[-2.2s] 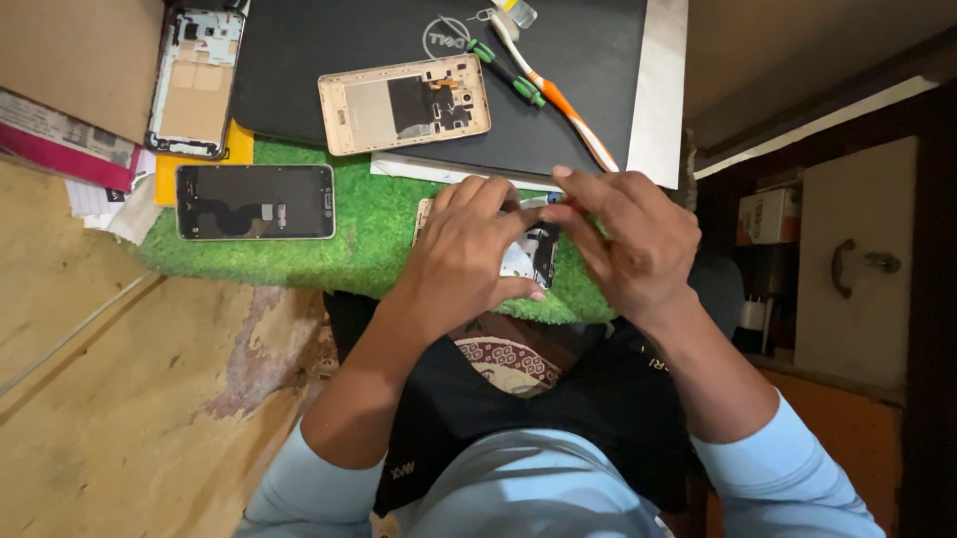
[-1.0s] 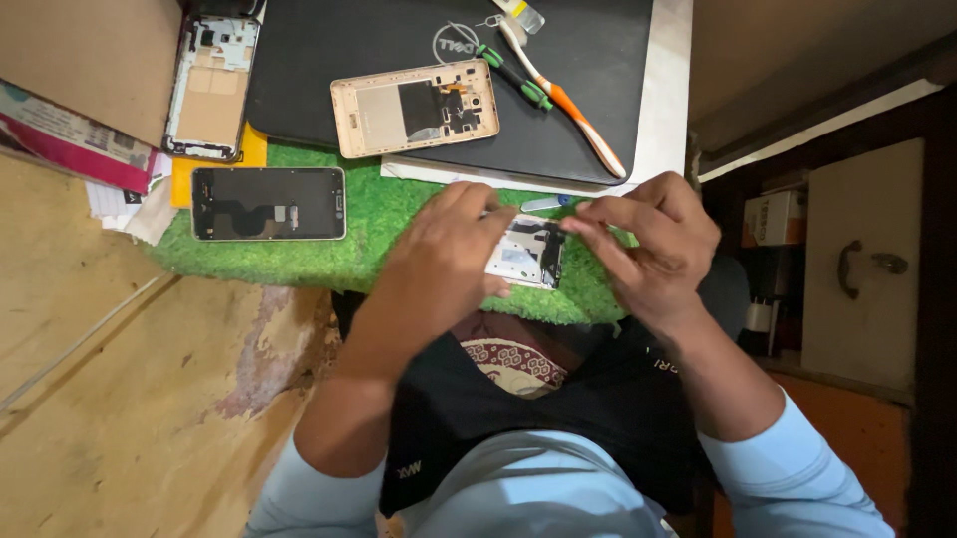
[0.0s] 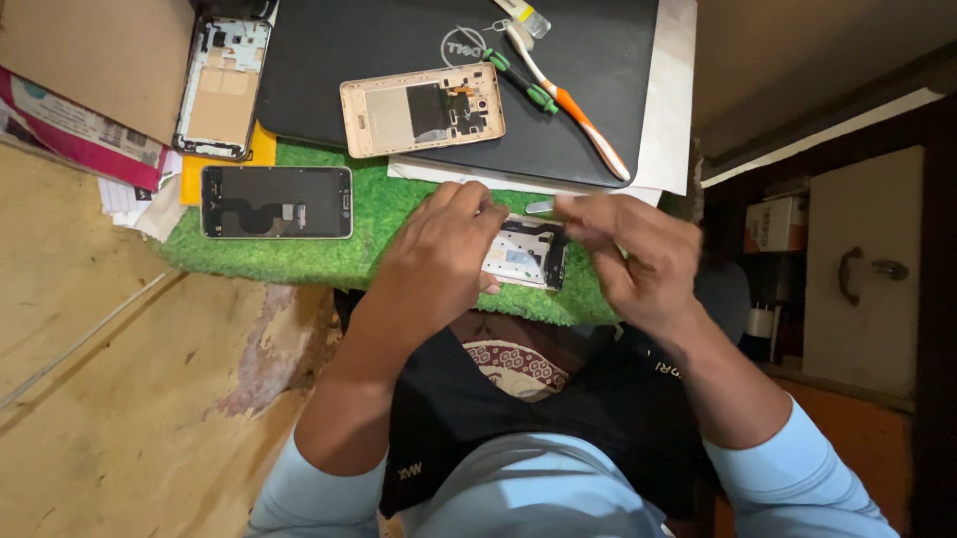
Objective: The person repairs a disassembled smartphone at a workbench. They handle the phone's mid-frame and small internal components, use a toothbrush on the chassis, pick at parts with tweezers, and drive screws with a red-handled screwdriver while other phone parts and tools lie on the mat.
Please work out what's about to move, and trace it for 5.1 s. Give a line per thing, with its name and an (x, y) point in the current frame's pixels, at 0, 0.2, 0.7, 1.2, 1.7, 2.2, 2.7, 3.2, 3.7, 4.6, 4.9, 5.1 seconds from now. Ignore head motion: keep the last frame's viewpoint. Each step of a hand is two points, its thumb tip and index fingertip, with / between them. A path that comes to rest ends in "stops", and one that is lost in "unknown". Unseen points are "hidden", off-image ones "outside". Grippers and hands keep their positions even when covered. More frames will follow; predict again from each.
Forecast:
white and gold phone mid-frame: (501, 248) (500, 248) (499, 246) (499, 246) (499, 246) (494, 247) (484, 222) (469, 198) (512, 270) (537, 297) (543, 298) (546, 299)
red-handled screwdriver: (587, 219) (587, 222) (613, 209) (631, 206) (598, 195) (541, 204) (543, 214) (544, 224) stops
gold phone back cover: (422, 111) (422, 111) (422, 111) (443, 124) (411, 97) stops
small metal blade tool with blue end: (544, 206) (544, 206) (544, 206) (544, 206) (544, 206) (549, 201) (554, 195) (560, 190) (566, 206) (578, 238) hidden hidden
left hand: (498, 281)/(502, 209) (498, 279)/(502, 207) (498, 248)/(477, 190) (404, 169)/(406, 167) (452, 202)/(433, 170) (453, 281)/(453, 197) (449, 259)/(448, 153) (453, 184)/(470, 149) (509, 237)/(512, 201) (545, 253)/(549, 247) (553, 261)/(555, 251) (556, 261)/(558, 248)
right hand: (578, 223)/(569, 198) (565, 228)/(571, 198) (586, 213)/(610, 175) (614, 208)/(646, 167) (603, 197)/(633, 189) (560, 218)/(544, 202) (558, 235)/(556, 203) (599, 198)/(587, 185) (564, 213)/(564, 193) (588, 240)/(581, 225) (602, 256)/(591, 240) (605, 253)/(591, 241)

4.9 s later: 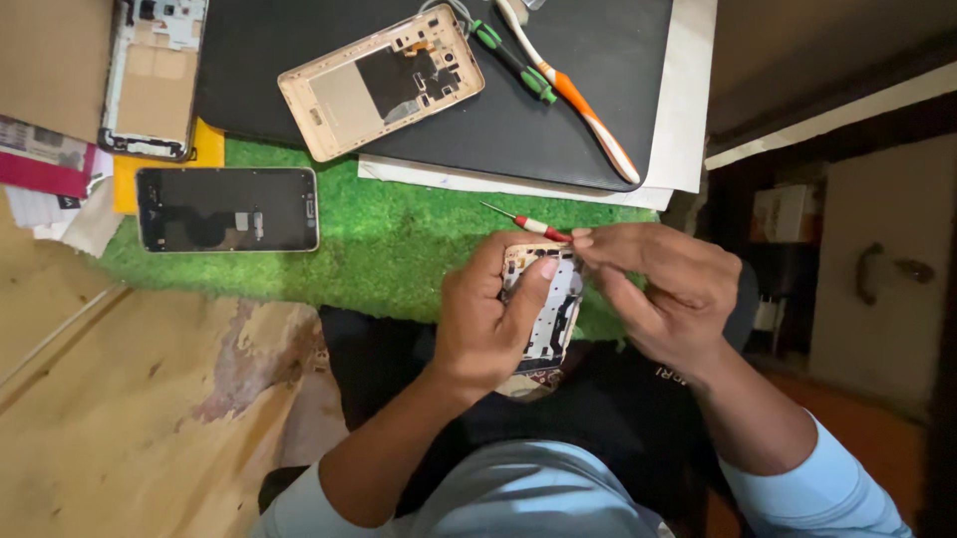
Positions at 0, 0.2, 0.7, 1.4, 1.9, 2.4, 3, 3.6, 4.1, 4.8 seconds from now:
tiny dark phone component: (550, 254) (555, 256) (547, 263) (558, 270) (560, 272) (558, 268) (561, 269) hidden hidden hidden
left hand: (549, 264)/(552, 252) (552, 266)/(554, 250) (550, 275)/(548, 259) (559, 282)/(553, 268) (563, 283)/(556, 270) (557, 279)/(555, 254) (552, 277)/(540, 258) (553, 282)/(547, 267) (550, 278)/(536, 240) (555, 270)/(540, 234)
right hand: (604, 260)/(592, 243) (607, 256)/(592, 245) (570, 270)/(570, 253) (601, 264)/(586, 250) (600, 267)/(588, 257) (600, 272)/(590, 259) (595, 281)/(585, 267) (618, 275)/(591, 256) (571, 267)/(579, 251) (572, 263)/(586, 251)

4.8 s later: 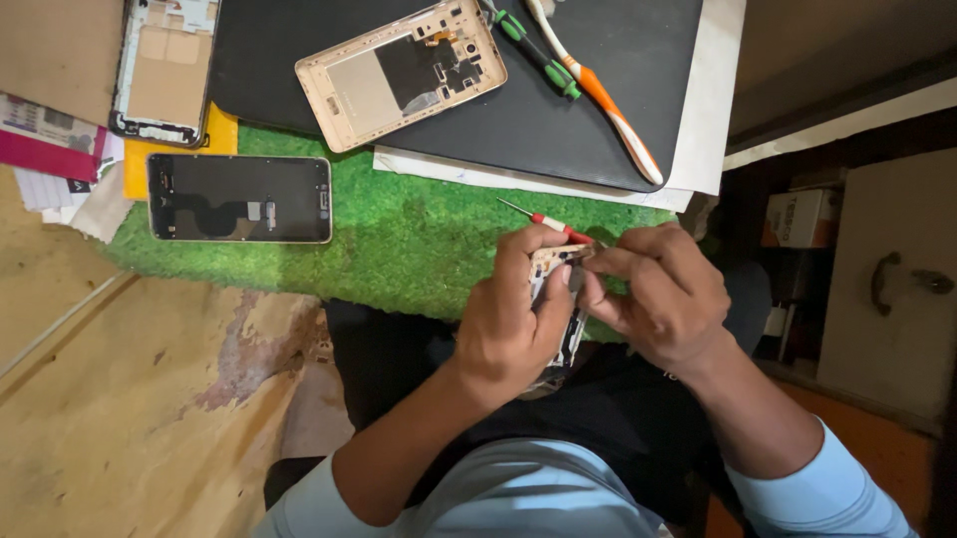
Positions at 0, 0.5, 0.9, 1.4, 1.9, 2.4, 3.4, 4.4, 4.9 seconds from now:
white and gold phone mid-frame: (553, 309) (523, 278) stops
small metal blade tool with blue end: hidden (652, 245) (652, 255) (640, 282) (645, 289) (651, 304) (617, 301) (588, 266) (574, 248)
tiny dark phone component: hidden (622, 243) (624, 253) (608, 290) (603, 295) (602, 295) (574, 278) (586, 267) (586, 271)
left hand: (568, 270)/(555, 233) (526, 236)/(502, 199) (555, 259)/(547, 223) (594, 292)/(606, 272) (594, 302)/(600, 278) (591, 301)/(591, 282) (565, 279)/(564, 266) (571, 269)/(577, 251) (571, 272)/(586, 262)
right hand: (584, 263)/(600, 251) (628, 246)/(633, 246) (636, 259)/(633, 258) (617, 291)/(609, 283) (614, 296)/(605, 287) (607, 299)/(619, 271) (582, 281)/(589, 263) (595, 268)/(608, 241) (588, 285)/(602, 257)

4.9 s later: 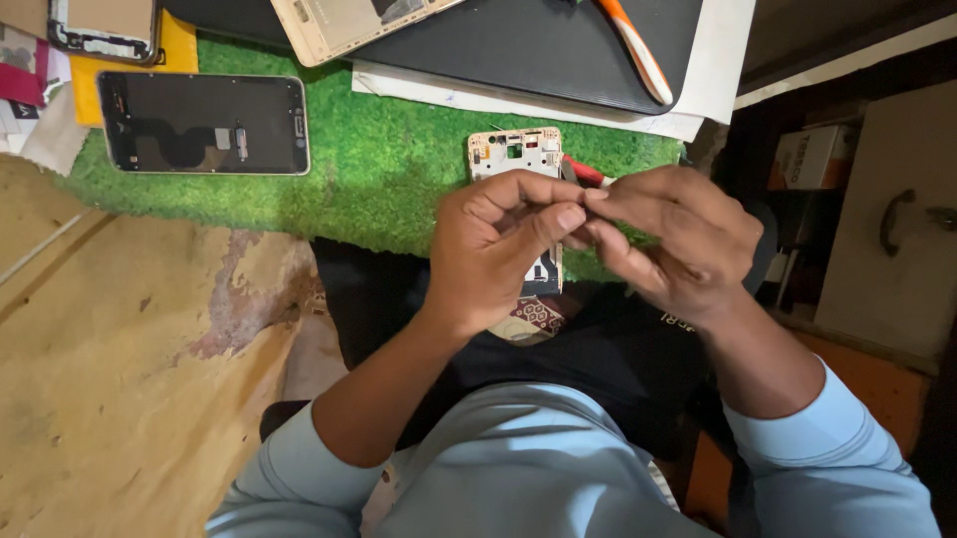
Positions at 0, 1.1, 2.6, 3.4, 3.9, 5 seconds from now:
tiny dark phone component: (585, 209) (603, 212) (599, 229) (607, 241) (606, 248) (612, 255)
left hand: (568, 210)/(585, 199) (574, 216)/(593, 205) (589, 231)/(576, 226) (593, 245)/(599, 223) (588, 249)/(590, 230) (598, 260)/(600, 239)
right hand: (587, 224)/(602, 194) (611, 220)/(613, 195) (609, 230)/(619, 218) (620, 235)/(622, 224) (607, 248)/(628, 228) (610, 253)/(635, 239)

